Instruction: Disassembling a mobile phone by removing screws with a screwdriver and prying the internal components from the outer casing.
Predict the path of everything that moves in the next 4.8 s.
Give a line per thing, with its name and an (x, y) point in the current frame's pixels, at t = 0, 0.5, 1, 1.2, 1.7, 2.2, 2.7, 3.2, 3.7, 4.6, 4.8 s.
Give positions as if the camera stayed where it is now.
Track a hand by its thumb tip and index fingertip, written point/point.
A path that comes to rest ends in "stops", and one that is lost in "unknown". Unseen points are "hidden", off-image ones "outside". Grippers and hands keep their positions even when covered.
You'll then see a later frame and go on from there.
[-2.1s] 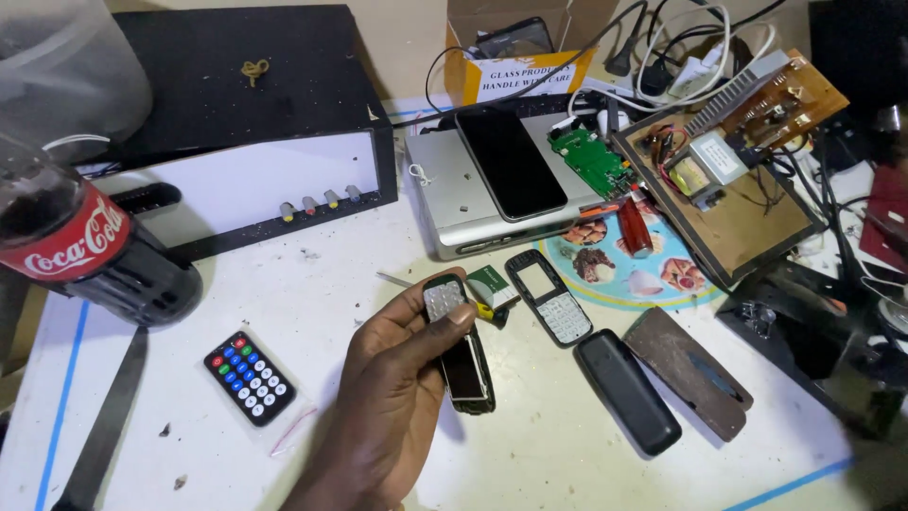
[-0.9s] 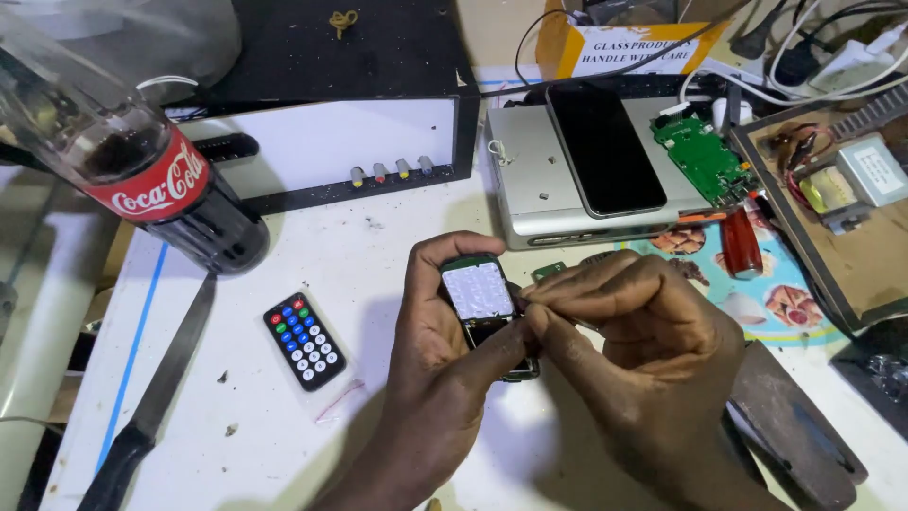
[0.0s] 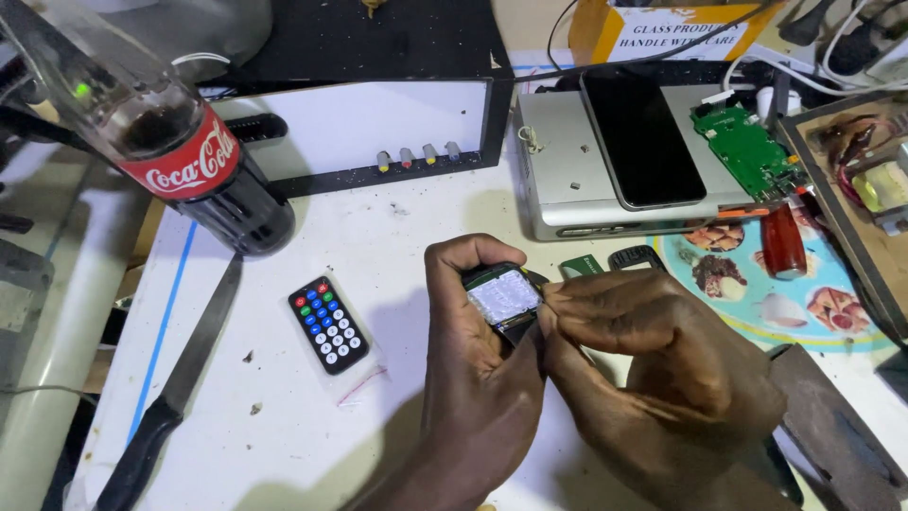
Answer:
green phone circuit board with screen and white keypad membrane: (514, 318) (509, 326) (513, 323) (513, 320) (517, 320) (515, 323) (517, 325) (541, 343) (548, 348) (450, 286) (450, 287)
black plastic inner phone frame: (516, 317) (511, 325) (515, 322) (516, 319) (521, 318) (519, 322) (521, 324) (553, 336) (558, 346) (454, 286) (454, 287)
thin metal razor blade: hidden hidden hidden hidden hidden hidden hidden (574, 321) (577, 311) (519, 310) (515, 310)
left hand: (546, 307)/(514, 270) (545, 323)/(509, 278) (549, 310)/(513, 274) (540, 315)/(515, 271) (549, 311)/(512, 267) (547, 309)/(510, 271) (553, 309)/(517, 276) (594, 354)/(568, 296) (585, 337)/(581, 293) (464, 255)/(433, 227) (463, 256)/(435, 229)
right hand: (540, 314)/(569, 322) (540, 319)/(582, 318) (535, 337)/(564, 348) (531, 324)/(545, 367) (545, 307)/(581, 321) (541, 307)/(577, 323) (546, 325)/(571, 331) (583, 336)/(621, 324) (589, 329)/(621, 310) (524, 323)/(547, 326) (521, 322)/(546, 327)

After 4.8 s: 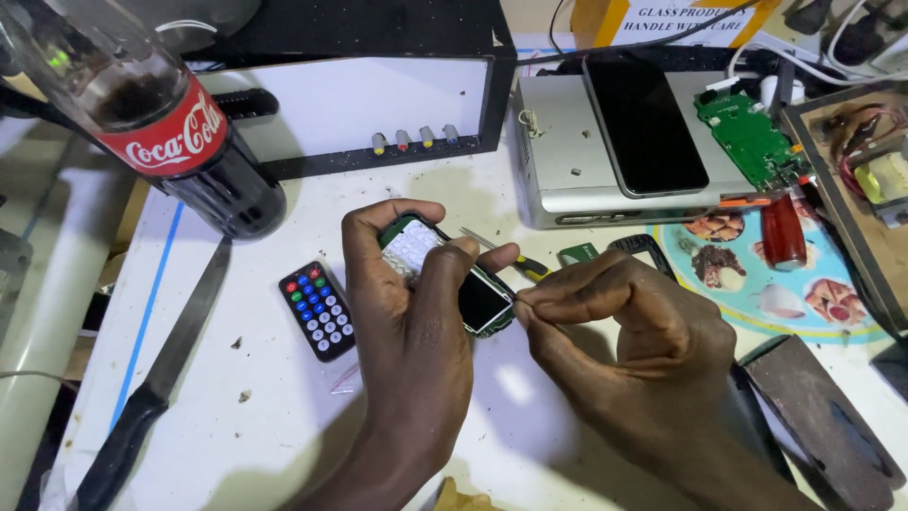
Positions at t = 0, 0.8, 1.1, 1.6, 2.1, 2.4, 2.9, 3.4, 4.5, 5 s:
green phone circuit board with screen and white keypad membrane: (448, 275) (463, 281) (464, 277) (467, 274) (477, 285) (492, 282) (453, 255) (474, 247) (524, 297) (515, 300)
black plastic inner phone frame: (453, 275) (468, 280) (474, 274) (474, 253) (479, 263) (503, 230) (562, 228) (530, 288) stops
thin metal razor blade: (515, 299) (522, 319) (525, 318) hidden hidden hidden hidden (625, 243) (640, 269) (642, 280)
left hand: (462, 243)/(433, 215) (492, 256)/(469, 212) (470, 243)/(447, 175) (438, 240)/(434, 198) (454, 281)/(453, 198) (482, 292)/(482, 217) (447, 236)/(447, 198) (466, 226)/(456, 200) (550, 323)/(522, 267) (523, 286)/(541, 257)
right hand: (521, 312)/(547, 317) (530, 332)/(556, 328) (534, 330)/(560, 321) (535, 327)/(565, 315) (556, 292)/(578, 269) (584, 254)/(610, 235) (613, 228)/(638, 225) (594, 244)/(610, 237) (593, 280)/(584, 243) (581, 280)/(580, 262)

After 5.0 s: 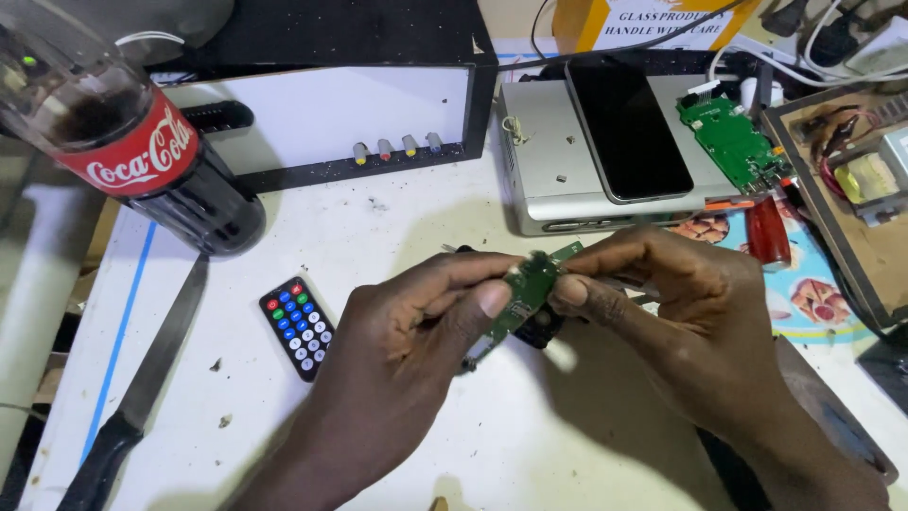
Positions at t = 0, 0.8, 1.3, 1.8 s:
green phone circuit board with screen and white keypad membrane: (501, 315) (495, 328) (492, 326) (537, 409)
left hand: (507, 302)/(525, 270) (499, 294)/(525, 285) (516, 302)/(527, 278) (563, 434)/(579, 366)
right hand: (567, 292)/(565, 273) (586, 307)/(561, 312) (591, 296)/(557, 301) (644, 305)/(592, 284)

